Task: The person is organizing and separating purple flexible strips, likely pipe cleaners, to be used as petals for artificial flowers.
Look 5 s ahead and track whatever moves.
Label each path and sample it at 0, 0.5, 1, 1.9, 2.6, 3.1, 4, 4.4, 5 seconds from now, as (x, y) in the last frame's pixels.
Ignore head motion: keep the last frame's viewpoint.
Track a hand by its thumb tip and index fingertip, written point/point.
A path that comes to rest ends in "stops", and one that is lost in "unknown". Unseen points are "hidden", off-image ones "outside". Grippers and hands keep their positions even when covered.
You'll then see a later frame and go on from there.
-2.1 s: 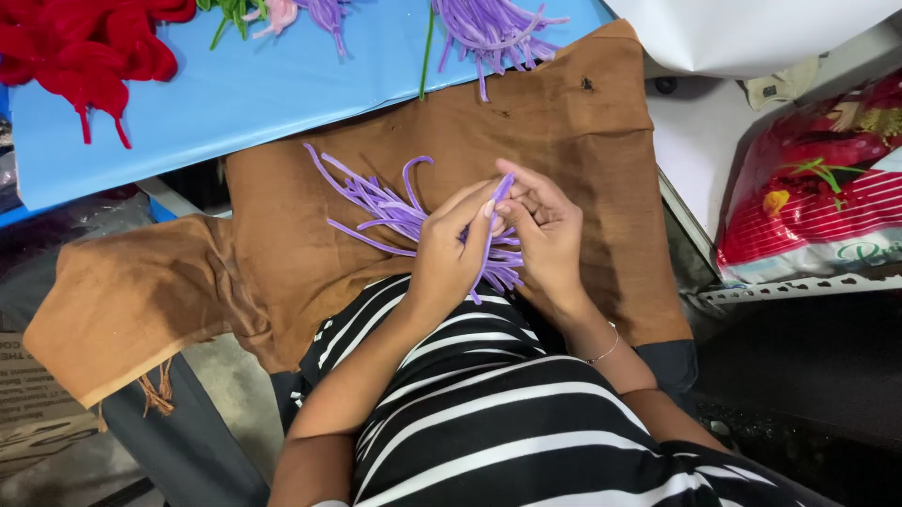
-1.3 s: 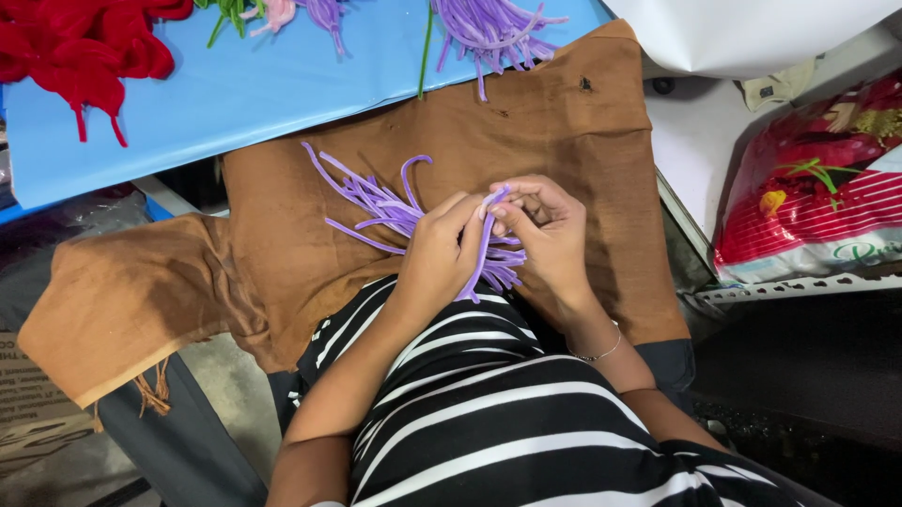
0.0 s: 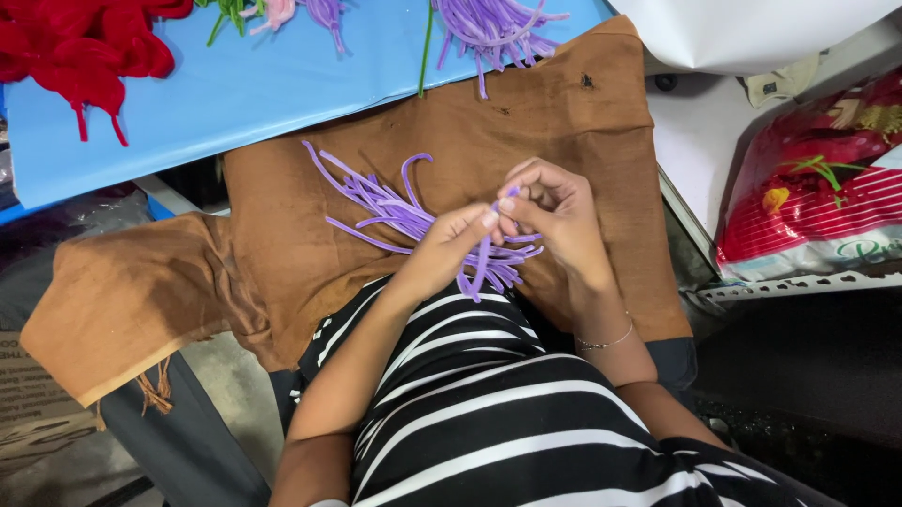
purple pipe cleaner: (486, 239) (430, 203) (425, 194) (456, 212) (453, 210) (443, 205) (442, 206) (441, 208) (465, 222)
left hand: (491, 217)/(508, 237) (404, 172)/(420, 185) (407, 165)/(419, 185) (448, 188)/(465, 210) (444, 182)/(456, 205) (428, 174)/(441, 194) (429, 168)/(449, 156) (426, 167)/(441, 153) (460, 185)/(478, 174)
right hand: (504, 205)/(507, 198) (451, 257)/(447, 263) (462, 247)/(454, 240) (459, 262)/(448, 259) (461, 263)/(449, 264) (463, 262)/(447, 265) (462, 253)/(442, 242) (464, 252)/(451, 222) (485, 235)/(468, 225)

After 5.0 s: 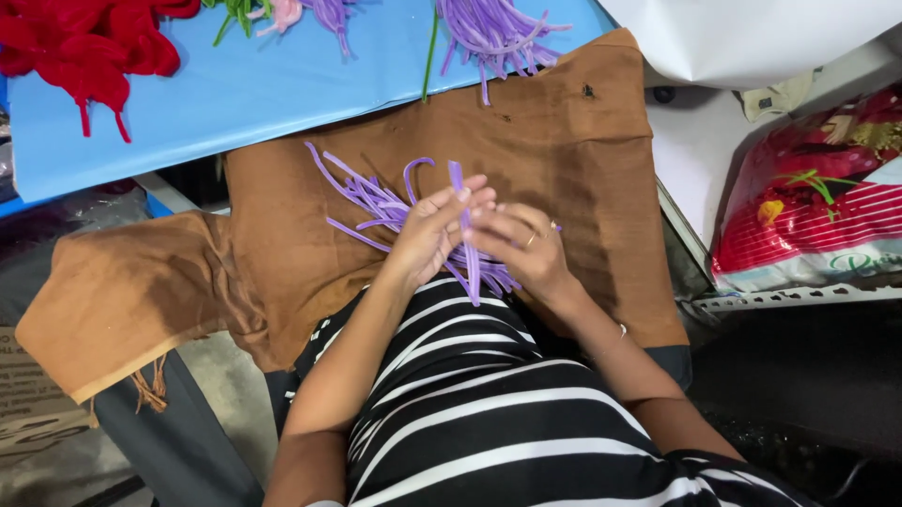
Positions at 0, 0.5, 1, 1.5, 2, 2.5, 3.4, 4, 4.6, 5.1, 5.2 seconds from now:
purple pipe cleaner: (467, 230) (464, 220) (457, 198) (448, 195) (440, 193) (461, 231) (469, 213) (460, 214) (468, 203) (470, 200) (459, 196)
left hand: (462, 193)/(480, 182) (455, 189)/(471, 176) (450, 190)/(469, 174) (437, 187)/(459, 171) (439, 183)/(455, 183) (453, 223)/(451, 230) (462, 210)/(464, 207) (463, 204)/(453, 182) (459, 201)/(448, 180) (471, 218)/(487, 201) (465, 213)/(482, 197)
right hand: (486, 242)/(470, 232) (478, 243)/(464, 234) (464, 224)/(481, 202) (453, 217)/(468, 193) (462, 213)/(474, 190) (472, 229)/(474, 224) (476, 236)/(478, 239) (467, 239)/(468, 242) (472, 232)/(468, 235) (472, 221)/(467, 230) (465, 222)/(463, 230)

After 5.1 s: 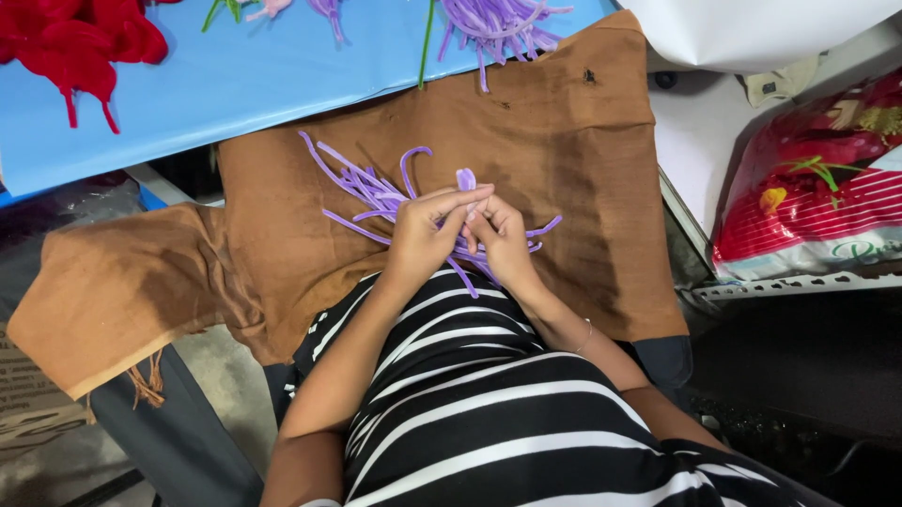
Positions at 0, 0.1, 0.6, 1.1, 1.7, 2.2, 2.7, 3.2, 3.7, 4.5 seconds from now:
purple pipe cleaner: (467, 189) (455, 185) (361, 157) (389, 164) (339, 152) (369, 144) (351, 145) (353, 142) (298, 151) (295, 151)
purple pipe cleaner: hidden hidden hidden hidden (439, 209) (468, 193) (458, 228) (465, 213) (418, 208) (423, 220)
purple pipe cleaner: hidden hidden (436, 208) (485, 185) (462, 184) stops
left hand: (467, 208)/(484, 190) (462, 202)/(479, 186) (374, 170)/(383, 154) (406, 176)/(410, 160) (361, 162)/(359, 141) (407, 176)/(397, 142) (374, 170)/(382, 156) (373, 169)/(384, 146) (289, 152)/(312, 142) (284, 150)/(303, 140)
right hand: (468, 211)/(464, 220) (462, 211)/(460, 220) (459, 219)/(459, 216) (487, 193)/(484, 181) (458, 216)/(458, 212) (485, 211)/(479, 214) (471, 237)/(485, 221) (476, 226)/(487, 224) (495, 243)/(475, 252) (525, 283)/(508, 275)

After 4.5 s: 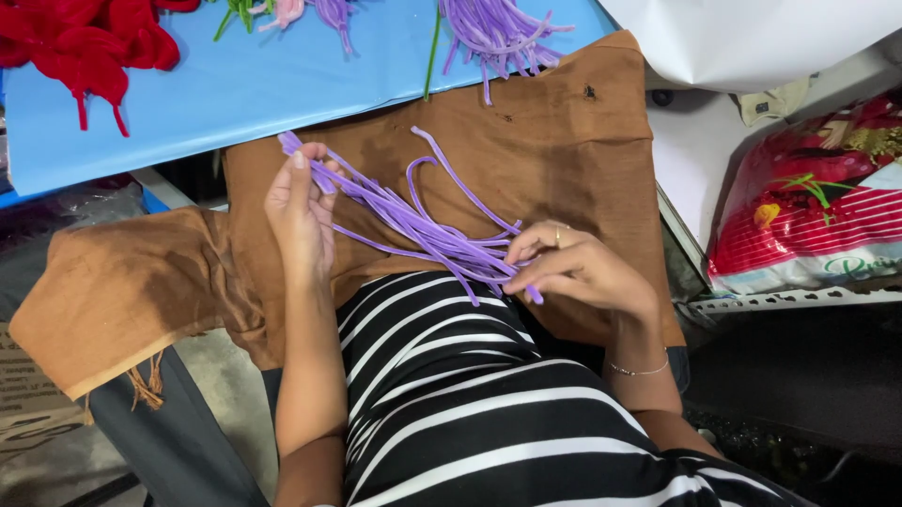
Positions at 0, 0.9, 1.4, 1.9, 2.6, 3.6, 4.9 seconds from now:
purple pipe cleaner: (306, 159) (451, 193) (459, 199) (407, 165) (377, 158) (370, 156) (439, 184)
purple pipe cleaner: (430, 228) (481, 251) (481, 258) (443, 225) (429, 217) (431, 216) (460, 216)
left hand: (296, 158)/(314, 149) (461, 220)/(475, 209) (466, 226)/(484, 213) (420, 182)/(431, 176) (377, 174)/(398, 174) (383, 174)/(398, 168) (450, 198)/(460, 189)
right hand: (529, 292)/(512, 284) (473, 228)/(497, 216) (472, 230)/(500, 221) (460, 250)/(450, 227) (469, 249)/(461, 245) (465, 245)/(459, 220) (463, 236)/(458, 231)

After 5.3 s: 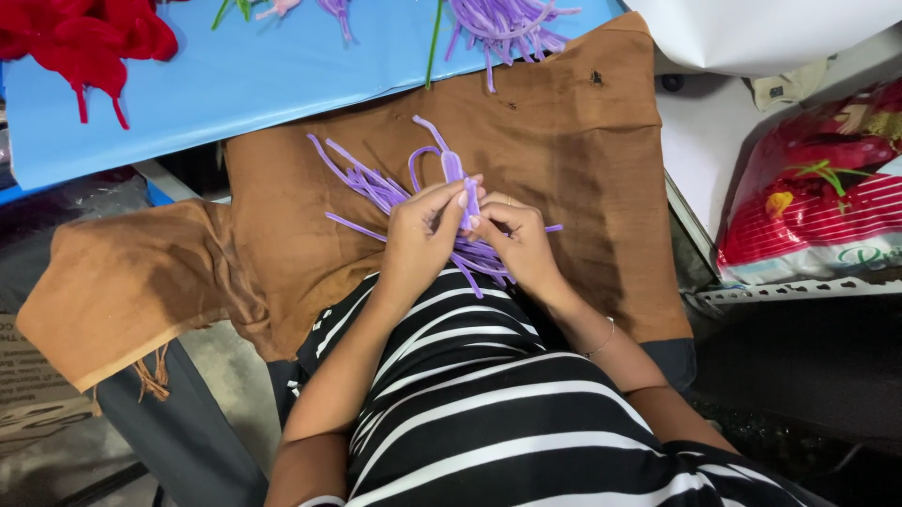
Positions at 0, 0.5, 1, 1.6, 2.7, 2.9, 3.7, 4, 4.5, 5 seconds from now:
purple pipe cleaner: (454, 175) (457, 177) (438, 170) (441, 172) (445, 180) (450, 178) (451, 182) (423, 175) (376, 164) (387, 156)
purple pipe cleaner: (471, 201) (467, 206) (463, 207) (468, 210) (487, 175) (469, 175) (466, 181) (439, 175) (387, 161) (404, 153)
purple pipe cleaner: (467, 180) (467, 180) (467, 180) (467, 180) (467, 180) (467, 180) (467, 180) (467, 180) (469, 188) (459, 220)
left hand: (465, 196)/(475, 177) (461, 203)/(459, 201) (454, 207)/(454, 191) (456, 203)/(464, 176) (452, 199)/(469, 192) (460, 205)/(481, 202) (474, 208)/(486, 183) (447, 193)/(454, 172) (403, 177)/(402, 162) (419, 173)/(429, 164)
right hand: (469, 224)/(468, 230) (482, 210)/(476, 190) (494, 212)/(497, 209) (481, 228)/(483, 227) (492, 210)/(493, 216) (484, 210)/(485, 216) (477, 222)/(480, 228) (483, 210)/(468, 217) (479, 208)/(481, 197) (473, 235)/(467, 228)

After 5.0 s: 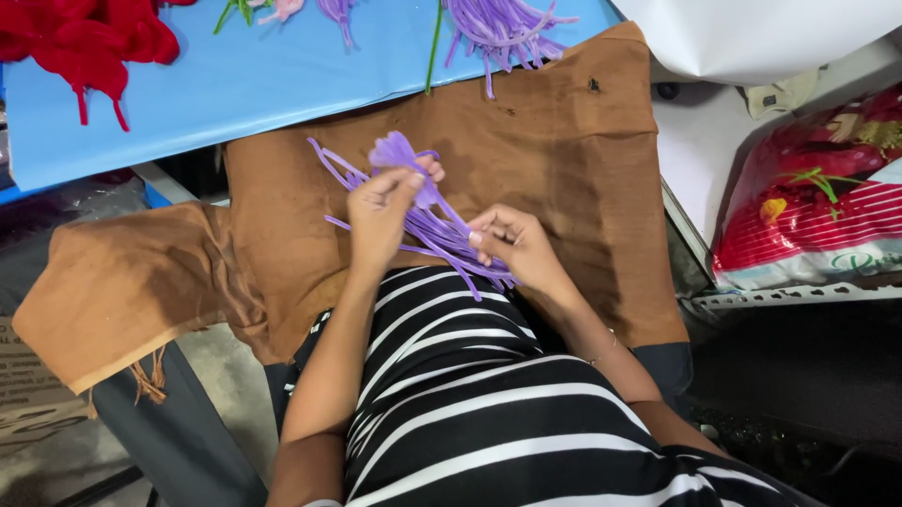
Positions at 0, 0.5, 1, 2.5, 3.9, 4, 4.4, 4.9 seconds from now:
purple pipe cleaner: (388, 161) (373, 173) (322, 139) (433, 164) (385, 128) (391, 132) stops
purple pipe cleaner: (404, 158) (387, 172) (330, 137) (447, 164) (398, 127) (404, 130) stops
purple pipe cleaner: (458, 224) (459, 230) (443, 219) (475, 208) (451, 185) (451, 187) (453, 186) (452, 195)
left hand: (418, 177)/(429, 168) (379, 179)/(399, 186) (318, 130)/(331, 122) (457, 181)/(462, 168) (400, 136)/(413, 131) (406, 140)/(419, 136) (415, 143)/(429, 144) (415, 148)/(424, 147)
right hand: (472, 239)/(466, 232) (481, 238)/(476, 234) (515, 278)/(502, 276) (477, 218)/(496, 219) (503, 219)/(485, 241) (499, 222)/(484, 242) (499, 221)/(488, 210) (480, 229)/(474, 221)

